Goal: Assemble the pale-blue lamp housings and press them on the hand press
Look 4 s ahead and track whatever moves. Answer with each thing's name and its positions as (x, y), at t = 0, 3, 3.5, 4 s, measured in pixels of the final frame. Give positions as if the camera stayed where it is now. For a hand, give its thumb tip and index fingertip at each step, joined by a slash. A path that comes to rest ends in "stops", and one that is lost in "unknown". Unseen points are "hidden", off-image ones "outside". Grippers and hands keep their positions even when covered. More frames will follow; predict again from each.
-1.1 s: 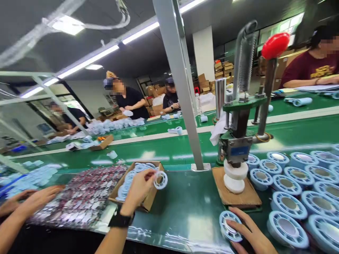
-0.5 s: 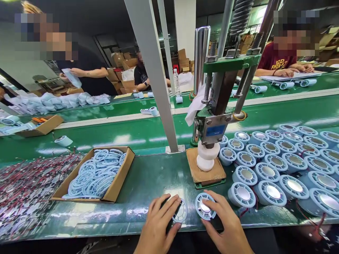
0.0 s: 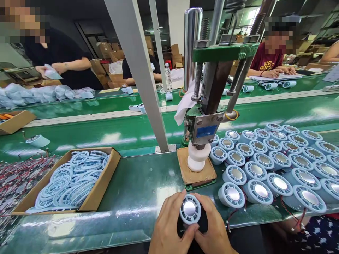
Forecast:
pale-blue lamp housing: (190, 212) (190, 158) (193, 164) (193, 162)
hand press lever with red knob: (247, 60) hidden (233, 162) (270, 92)
left hand: (190, 222)/(187, 194) (196, 156)/(186, 142) (199, 163)/(191, 147) (198, 162)/(192, 148)

